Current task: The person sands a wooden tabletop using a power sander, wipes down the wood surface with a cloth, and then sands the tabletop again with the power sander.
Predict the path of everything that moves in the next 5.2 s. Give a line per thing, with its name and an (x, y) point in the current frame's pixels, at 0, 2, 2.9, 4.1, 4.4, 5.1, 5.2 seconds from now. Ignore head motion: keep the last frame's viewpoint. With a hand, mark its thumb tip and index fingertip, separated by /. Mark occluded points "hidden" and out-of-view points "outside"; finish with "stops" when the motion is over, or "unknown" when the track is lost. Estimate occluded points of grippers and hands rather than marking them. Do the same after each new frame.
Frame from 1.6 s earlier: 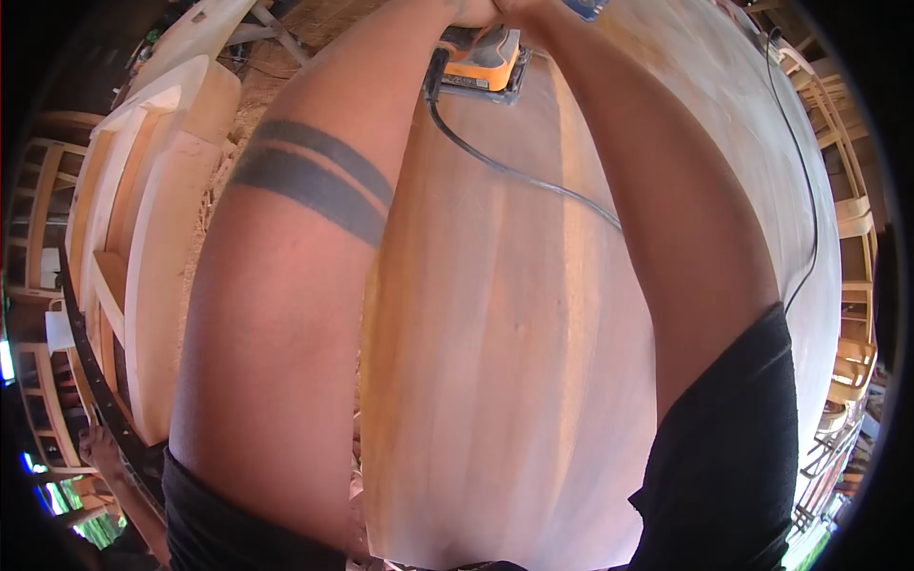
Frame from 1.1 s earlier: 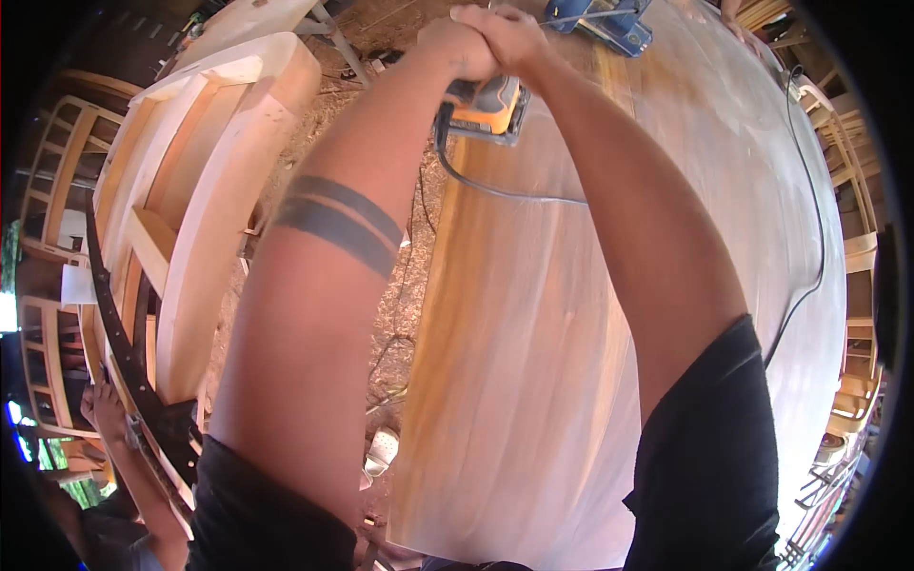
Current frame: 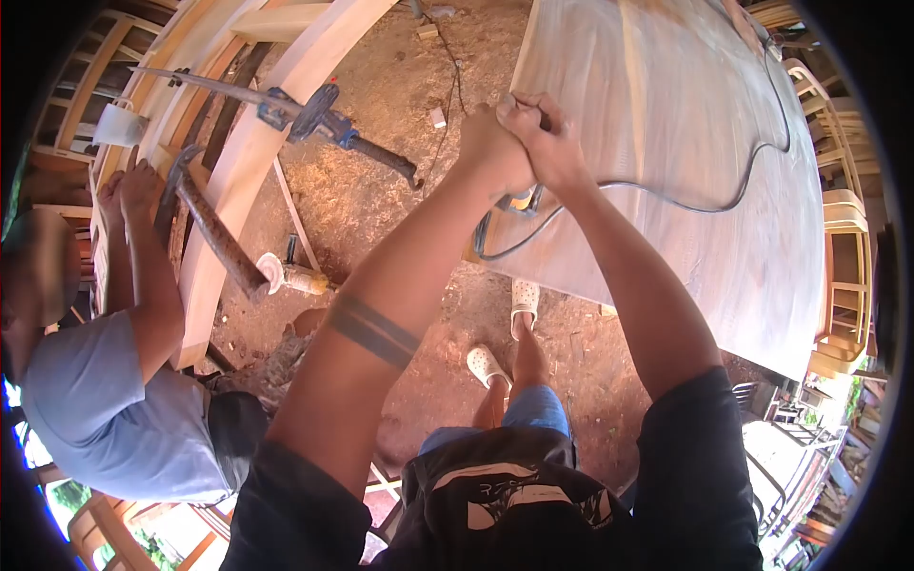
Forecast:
orange and black corded power sander: (517, 188) hidden (539, 103) (573, 98) (582, 25) outside (614, 7)

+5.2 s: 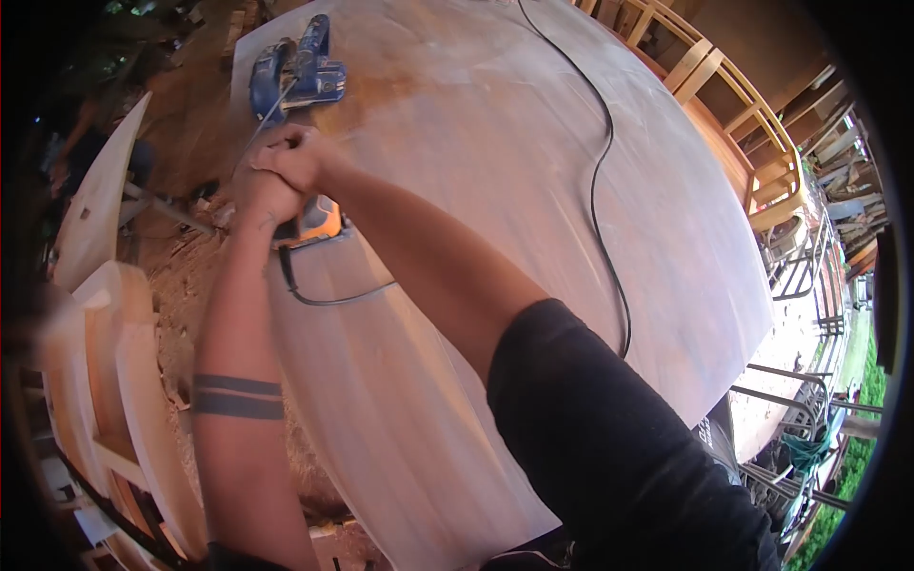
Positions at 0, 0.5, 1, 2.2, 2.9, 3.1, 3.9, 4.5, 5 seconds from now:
orange and black corded power sander: (310, 216) (386, 438) outside (316, 185) (385, 267) (427, 371) outside (479, 365) (365, 169)
left hand: (309, 173)/(304, 139) (372, 404)/(349, 371) (492, 562)/(457, 551) (315, 143)/(302, 117) (385, 227)/(364, 193) (416, 326)/(390, 295) (565, 551)/(543, 542) (462, 317)/(435, 291) (366, 130)/(348, 111)
right hand: (252, 162)/(273, 152) (305, 412)/(314, 374) outside (260, 134)/(277, 130) (315, 201)/(318, 188) (356, 330)/(353, 296) outside/(530, 558) (414, 321)/(408, 283) (314, 111)/(320, 110)

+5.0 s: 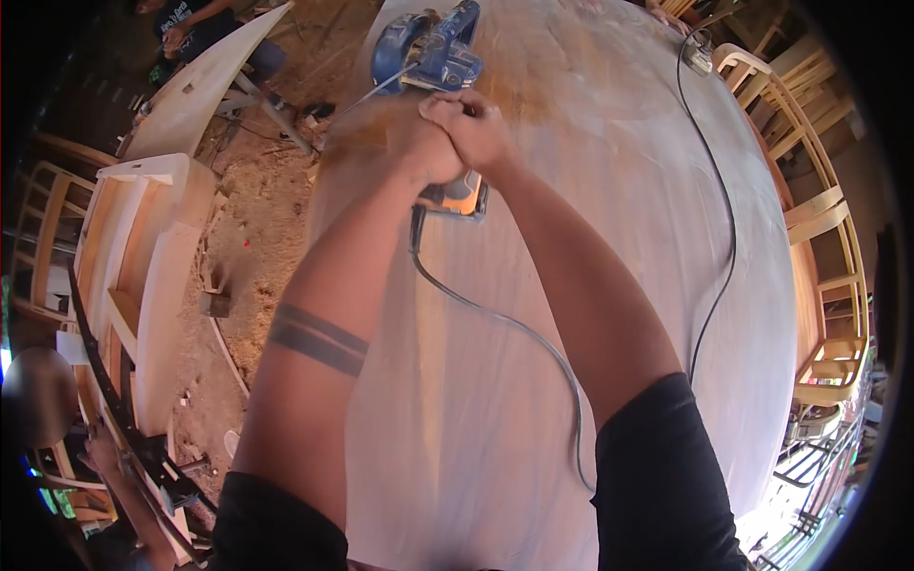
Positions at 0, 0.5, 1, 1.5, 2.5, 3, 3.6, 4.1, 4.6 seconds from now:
orange and black corded power sander: (454, 187) (479, 153) (489, 350) outside (523, 429) (543, 189) (577, 271) (543, 529) outside
left hand: (471, 147)/(462, 118) (494, 112)/(487, 88) (505, 302)/(496, 259) (464, 568)/(451, 549) (538, 388)/(532, 351) (555, 146)/(548, 118) (593, 229)/(589, 190) (558, 504)/(564, 473) outside
right hand: (423, 108)/(434, 105) (451, 75)/(459, 80) (454, 275)/(463, 244) outside/(431, 550) (503, 372)/(509, 327) (523, 103)/(520, 101) (568, 181)/(560, 169) (538, 522)/(540, 477) outside

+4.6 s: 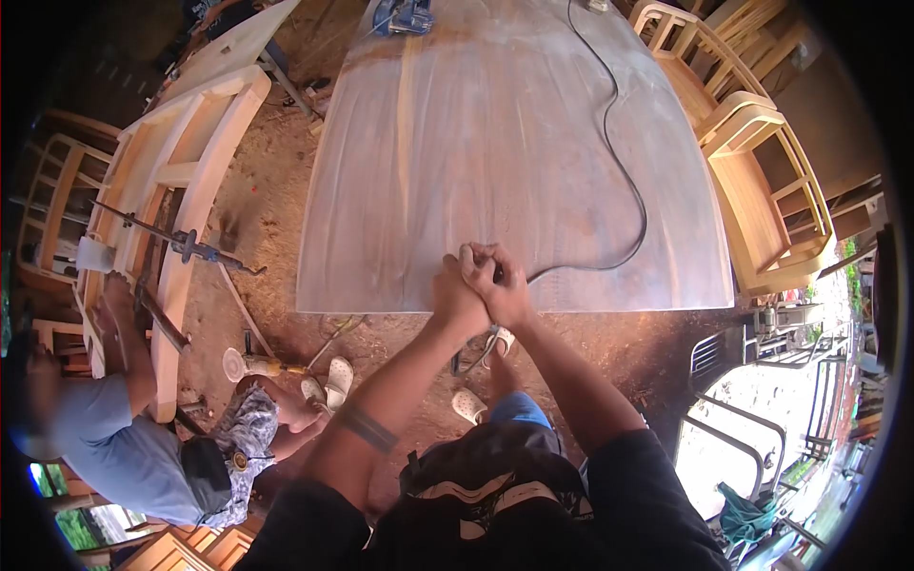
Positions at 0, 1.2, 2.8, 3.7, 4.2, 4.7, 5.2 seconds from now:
orange and black corded power sander: (486, 314) (481, 55) (546, 292) (524, 90) (528, 69) (531, 52) (554, 151)
left hand: (495, 273)/(486, 256) (487, 35)/(485, 28) (561, 244)/(545, 238) (523, 69)/(521, 58) unknown
right hand: (465, 267)/(472, 248) (466, 20)/(468, 21) (534, 244)/(530, 228) (512, 45)/(507, 48) unknown

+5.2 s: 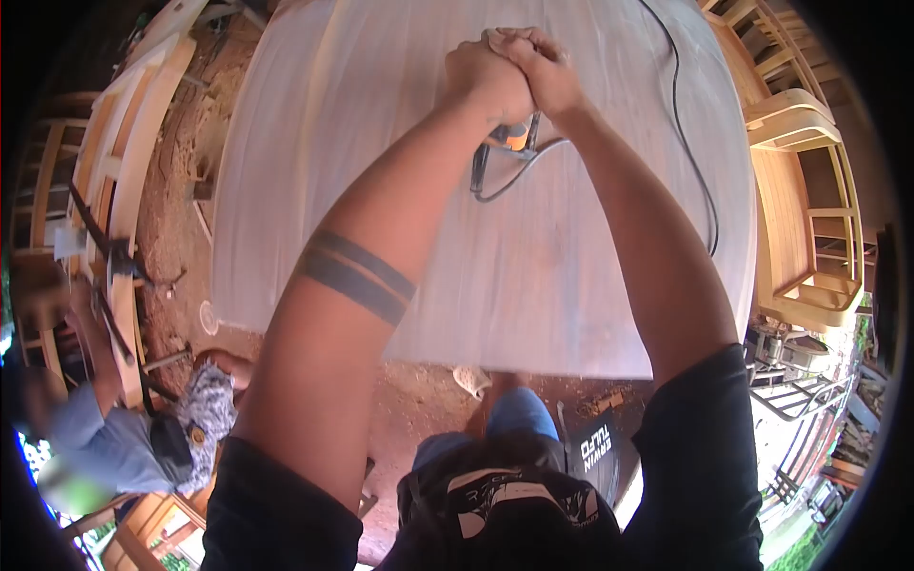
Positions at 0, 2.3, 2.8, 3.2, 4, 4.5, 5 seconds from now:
orange and black corded power sander: (511, 128) outside (536, 226) (541, 425) (626, 143) (611, 47) outside
left hand: (523, 82)/(518, 63) outside (544, 183)/(535, 141) (563, 381)/(551, 348) (630, 117)/(626, 84) unknown
right hand: (496, 37)/(494, 36) outside (523, 138)/(520, 123) (537, 396)/(546, 350) (627, 61)/(616, 62) unknown

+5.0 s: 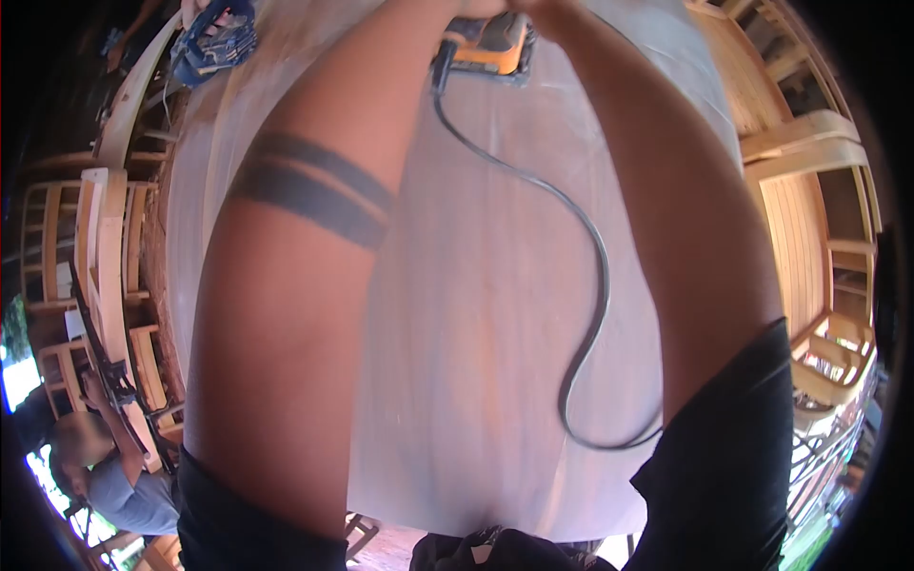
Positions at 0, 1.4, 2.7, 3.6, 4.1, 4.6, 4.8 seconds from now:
orange and black corded power sander: (487, 44) outside (562, 54) outside (430, 490) (452, 71) (469, 39)
left hand: outside outside/(524, 570) (586, 14)/outside outside/(469, 570) (465, 446)/(459, 413) (468, 26)/outside outside
right hand: outside outside outside outside/(453, 570) (394, 471)/(424, 414) outside outside

